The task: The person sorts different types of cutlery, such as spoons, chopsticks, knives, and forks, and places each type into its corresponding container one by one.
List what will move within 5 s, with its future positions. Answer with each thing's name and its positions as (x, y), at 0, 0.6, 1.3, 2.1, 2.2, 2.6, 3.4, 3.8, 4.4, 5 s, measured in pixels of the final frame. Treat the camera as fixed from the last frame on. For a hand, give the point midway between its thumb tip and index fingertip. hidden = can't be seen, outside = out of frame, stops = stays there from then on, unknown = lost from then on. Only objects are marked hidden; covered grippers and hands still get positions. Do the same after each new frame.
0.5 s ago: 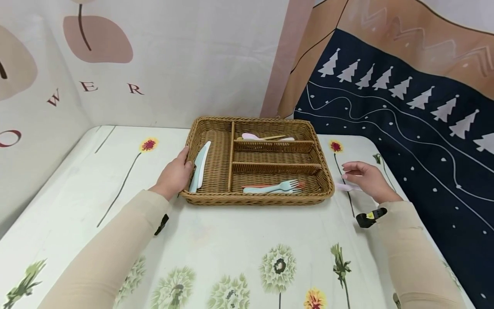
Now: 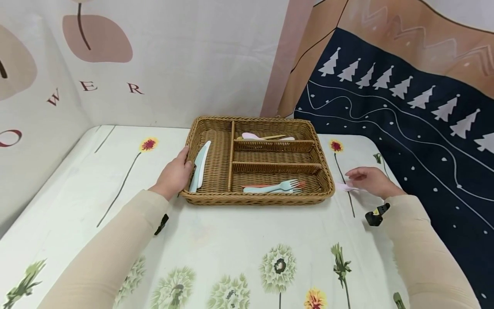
pink plastic knife: (352, 188) (350, 188) (350, 188) (356, 178) (356, 177) (358, 168) (337, 144) (320, 140) (300, 138) (271, 141)
right hand: (342, 181) (341, 187) (341, 191) (345, 176) (346, 173) (347, 162) (331, 136) (315, 132) (294, 129) (264, 131)

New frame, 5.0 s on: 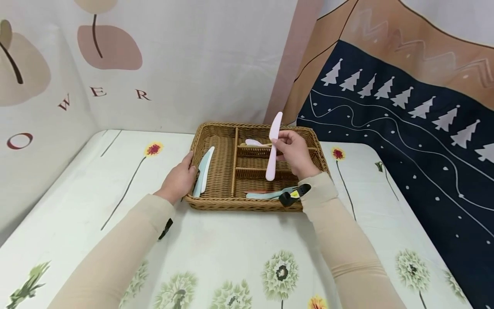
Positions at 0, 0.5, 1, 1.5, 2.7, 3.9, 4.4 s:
pink plastic knife: (274, 147) (251, 147) (230, 150) (215, 155) (207, 165) (212, 179) (212, 176)
right hand: (267, 138) (245, 138) (223, 141) (208, 145) (200, 156) (200, 154) (209, 146)

